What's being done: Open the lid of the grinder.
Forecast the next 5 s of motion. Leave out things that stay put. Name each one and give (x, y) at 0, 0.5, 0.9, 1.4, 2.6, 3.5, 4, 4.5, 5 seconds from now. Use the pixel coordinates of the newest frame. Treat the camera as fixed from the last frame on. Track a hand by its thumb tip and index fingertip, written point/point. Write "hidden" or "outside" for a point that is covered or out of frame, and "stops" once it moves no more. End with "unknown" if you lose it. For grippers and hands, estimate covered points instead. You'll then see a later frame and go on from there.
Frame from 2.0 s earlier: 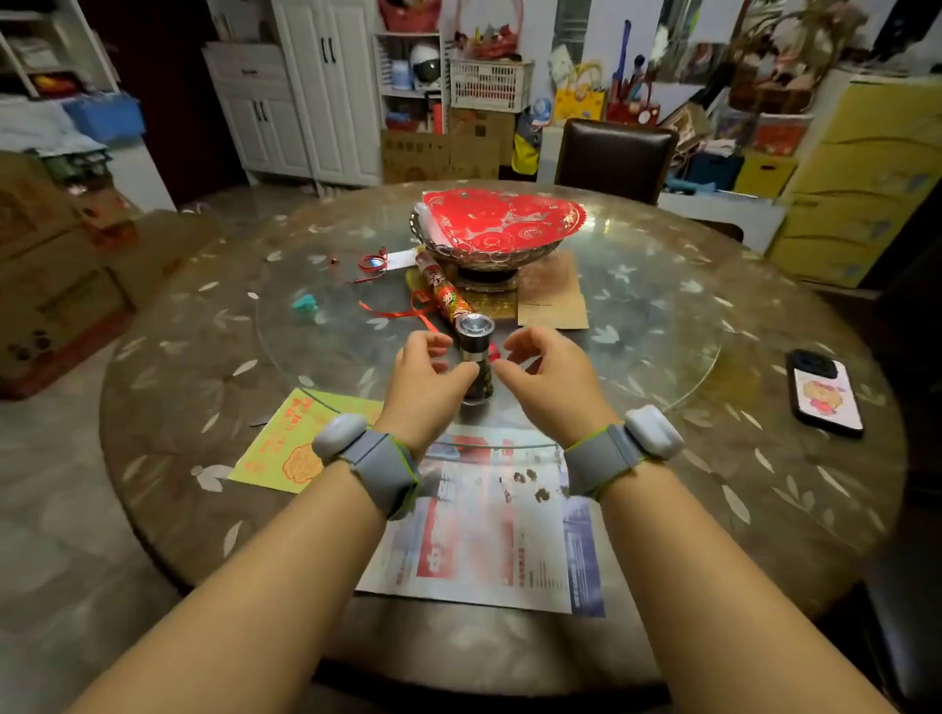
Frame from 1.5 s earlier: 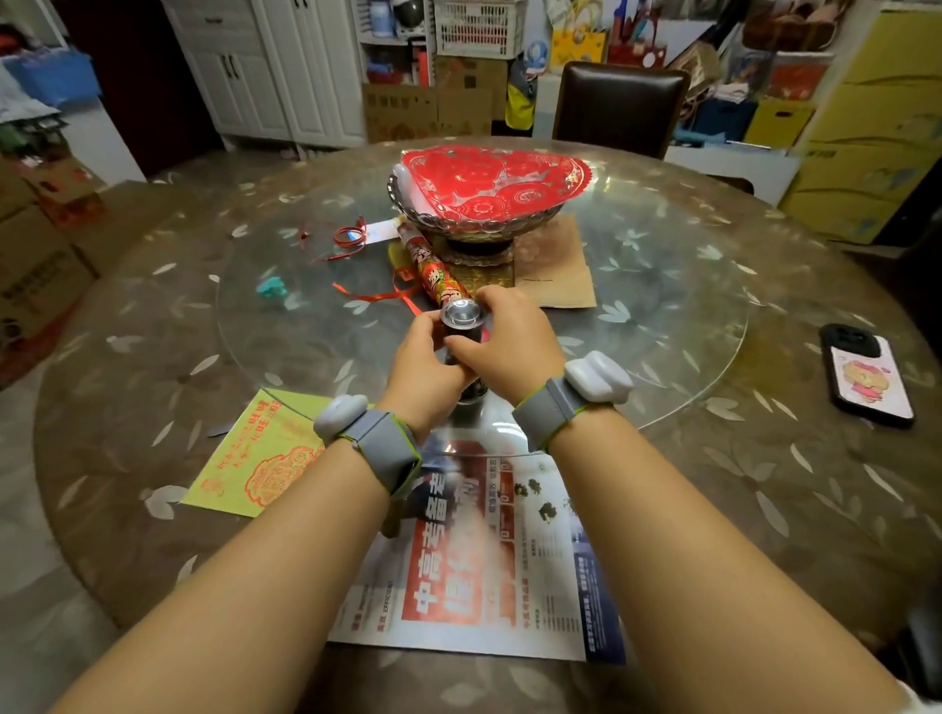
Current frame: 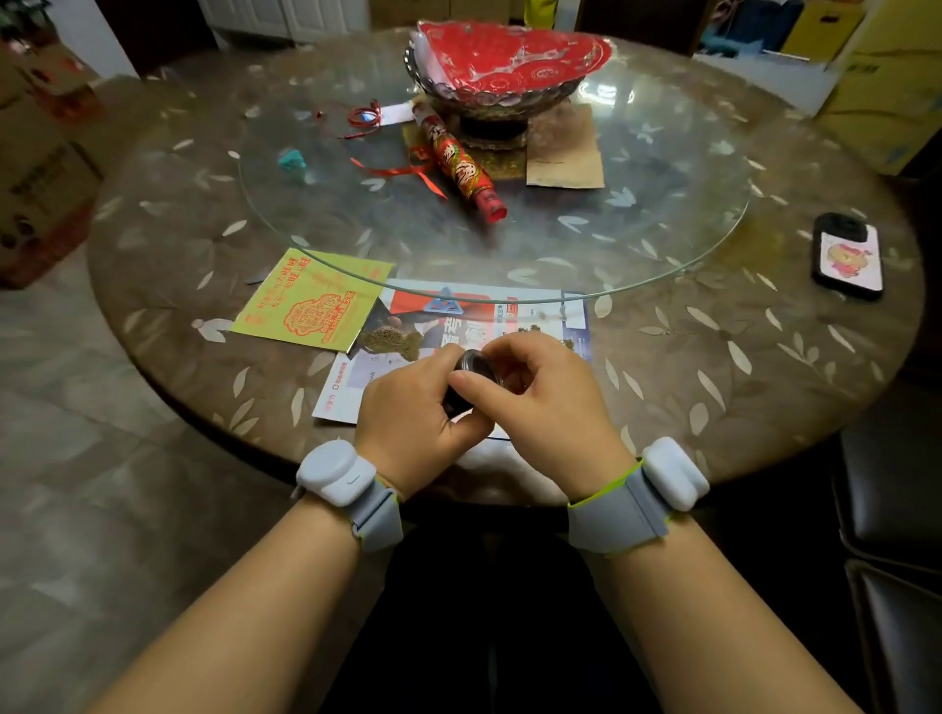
black pepper grinder bottle: (456, 395) (451, 393) (465, 405) (465, 415) (472, 429) (462, 434) (470, 441) stops
clear plastic grinder lid: (478, 369) (473, 368) (506, 395) (508, 409) (521, 427) stops
left hand: (489, 396)/(465, 385) (483, 390)/(459, 377) (513, 423)/(493, 386) (523, 435)/(476, 411) (526, 452)/(481, 419) (521, 458)/(478, 421) (528, 456)/(471, 441) (535, 463)/(478, 443) (530, 456)/(473, 438)
right hand: (455, 373)/(476, 373) (450, 368)/(475, 376) (497, 396)/(486, 368) (517, 400)/(503, 389) (523, 419)/(496, 419) (510, 424)/(481, 413) (519, 425)/(501, 427) (523, 435)/(493, 436) (519, 428)/(496, 429)

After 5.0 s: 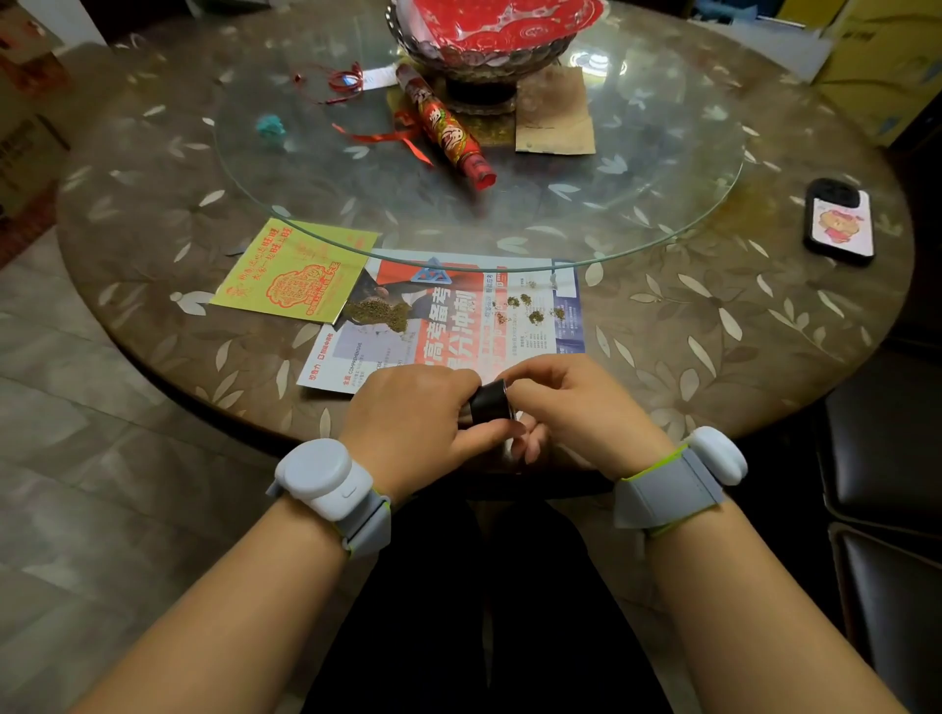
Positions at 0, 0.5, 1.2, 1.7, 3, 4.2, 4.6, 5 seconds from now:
black pepper grinder bottle: (461, 412) (447, 405) (462, 423) (463, 424) (450, 414) (440, 398) (413, 377) (445, 353)
clear plastic grinder lid: (509, 399) (492, 397) (510, 421) (511, 420) (494, 406) (494, 385) (481, 363) (593, 344)
left hand: (520, 421)/(462, 406) (490, 420)/(472, 395) (522, 442)/(473, 406) (515, 439)/(462, 417) (496, 427)/(467, 407) (497, 411)/(454, 389) (461, 376)/(426, 368) (489, 341)/(465, 335)
right hand: (508, 394)/(486, 396) (494, 413)/(465, 368) (501, 395)/(484, 415) (507, 405)/(496, 419) (499, 414)/(476, 377) (507, 377)/(479, 376) (502, 365)/(466, 341) (575, 355)/(593, 301)

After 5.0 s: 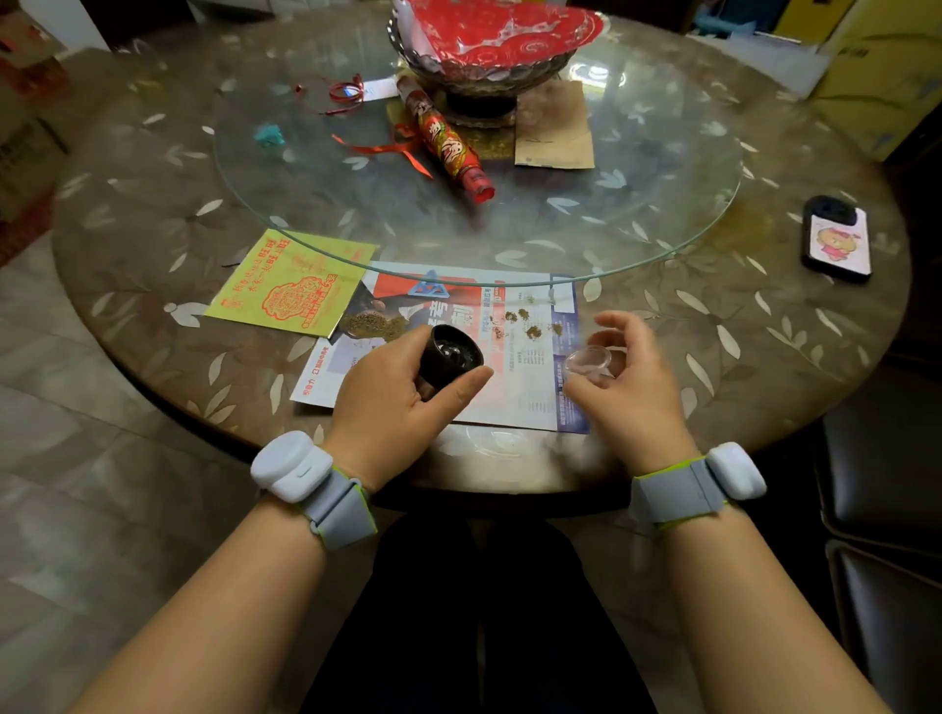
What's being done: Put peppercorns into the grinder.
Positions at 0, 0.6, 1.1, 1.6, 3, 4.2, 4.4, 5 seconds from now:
black pepper grinder bottle: (440, 372) (474, 364) (480, 393) (469, 389) (461, 388) stops
clear plastic grinder lid: (590, 364) (632, 366) (639, 362) stops
left hand: (486, 362)/(461, 354) (519, 356)/(492, 348) (522, 396)/(499, 378) (505, 399)/(493, 377) (498, 395)/(491, 370) stops
right hand: (572, 373)/(591, 319) (630, 378)/(643, 336) (511, 373)/(508, 359) (483, 382)/(493, 372) (478, 382)/(474, 364) (479, 384)/(469, 364) (477, 379)/(470, 366) (480, 374)/(468, 365)

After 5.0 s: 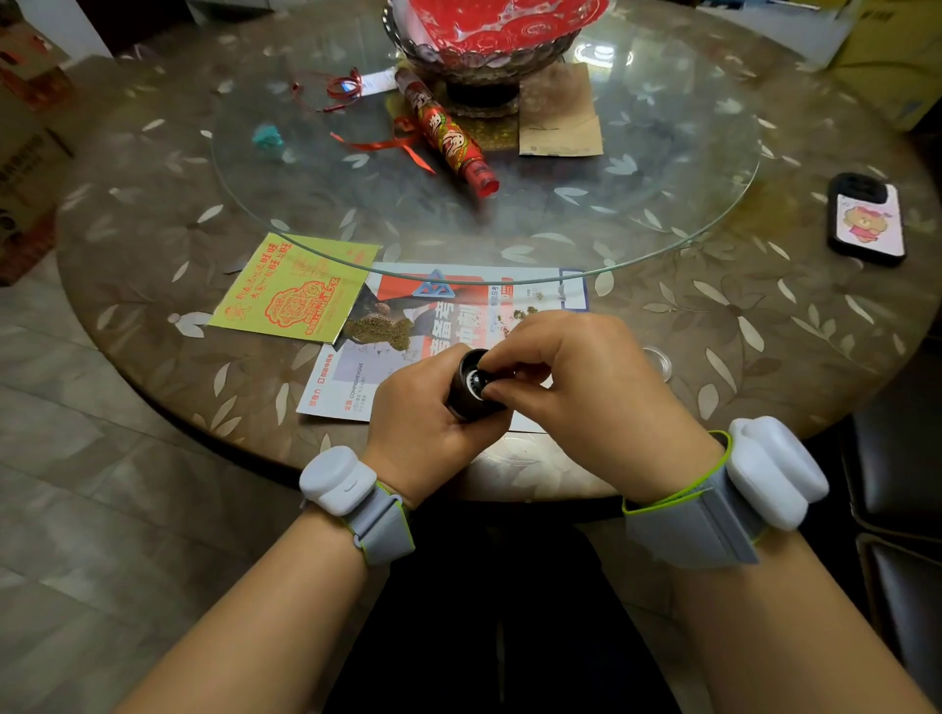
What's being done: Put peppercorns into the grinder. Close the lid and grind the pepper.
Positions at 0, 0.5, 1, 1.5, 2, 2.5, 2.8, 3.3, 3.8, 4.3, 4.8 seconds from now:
clear plastic grinder lid: (656, 365) (656, 365) (656, 365) (656, 365) (656, 365) (656, 365) (656, 366) (678, 368) (525, 337) (486, 363) (491, 361)
left hand: (507, 396)/(497, 374) (507, 398)/(490, 375) (505, 397)/(487, 372) (506, 396)/(485, 371) (508, 395)/(489, 369) (521, 382)/(499, 351) (522, 383)/(501, 356) (521, 384)/(502, 362) (511, 386)/(496, 365) (509, 383)/(494, 343) (503, 383)/(493, 339)
right hand: (488, 383)/(474, 373) (501, 383)/(472, 375) (501, 383)/(469, 375) (501, 375)/(469, 370) (502, 374)/(472, 366) (627, 361)/(631, 334) (621, 373)/(655, 346) (608, 351)/(626, 322) (507, 354)/(538, 323) (481, 384)/(485, 331) (476, 378)/(467, 330)

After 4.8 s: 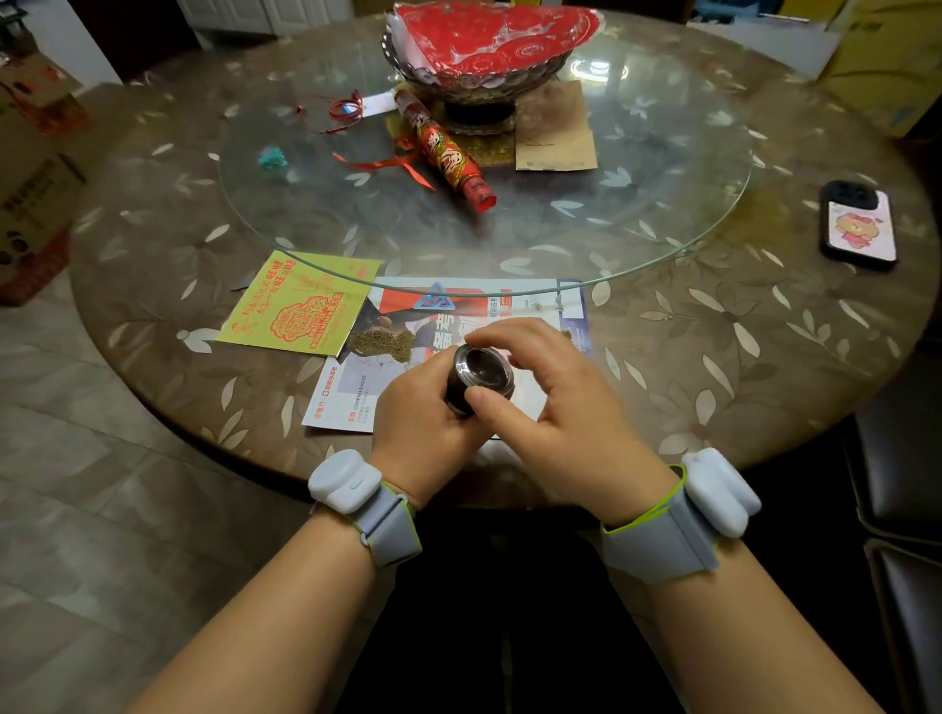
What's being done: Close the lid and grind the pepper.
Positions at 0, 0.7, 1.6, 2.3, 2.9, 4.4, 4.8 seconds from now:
black pepper grinder bottle: (468, 390) (459, 388) (486, 391) (493, 396) (479, 340) (493, 347) (500, 366)
clear plastic grinder lid: (484, 369) hidden (512, 375) (451, 357) (400, 341) hidden hidden
left hand: (502, 392)/(491, 349) (472, 378)/(471, 380) (525, 399)/(495, 384) (528, 407)/(505, 396) (419, 312)/(446, 312) (425, 306)/(439, 328) (465, 360)/(482, 401)
right hand: (475, 388)/(465, 341) (460, 359)/(467, 321) (510, 290)/(470, 340) (458, 284)/(435, 333) (500, 346)/(511, 332) (543, 288)/(546, 330) (536, 301)/(537, 309)

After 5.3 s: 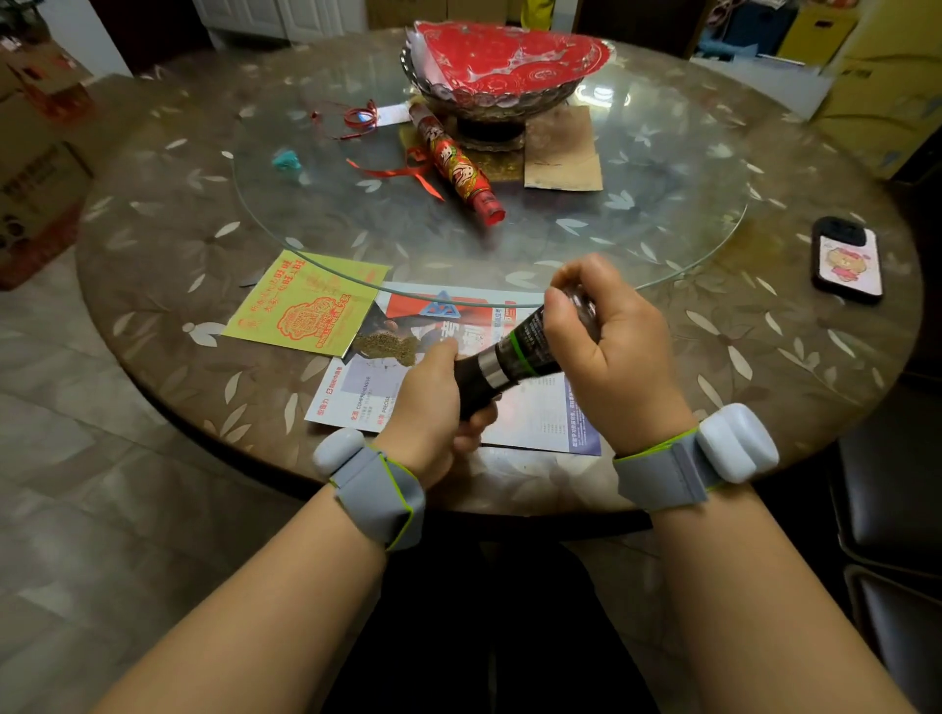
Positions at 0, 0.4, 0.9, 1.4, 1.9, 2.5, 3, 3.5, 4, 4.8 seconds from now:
black pepper grinder bottle: (508, 361) (514, 344) (503, 349) (505, 353) (481, 338) (484, 342) (501, 356) (502, 373) (536, 370) (475, 369)
clear plastic grinder lid: hidden hidden hidden hidden hidden hidden hidden hidden (519, 370) (495, 351)
left hand: (454, 344)/(488, 384) (441, 317)/(461, 335) (428, 338)/(468, 355) (436, 334)/(450, 335) (390, 315)/(439, 333) (393, 319)/(445, 337) (410, 323)/(450, 342) (417, 331)/(451, 352) (563, 390)/(516, 326) (513, 380)/(489, 354)
right hand: (554, 287)/(552, 296) (574, 275)/(583, 319) (528, 331)/(524, 276) (537, 289)/(532, 340) (516, 330)/(520, 288) (529, 326)/(525, 278) (547, 284)/(531, 318) (549, 300)/(549, 384) (553, 312)/(541, 373) (502, 337)/(501, 333)

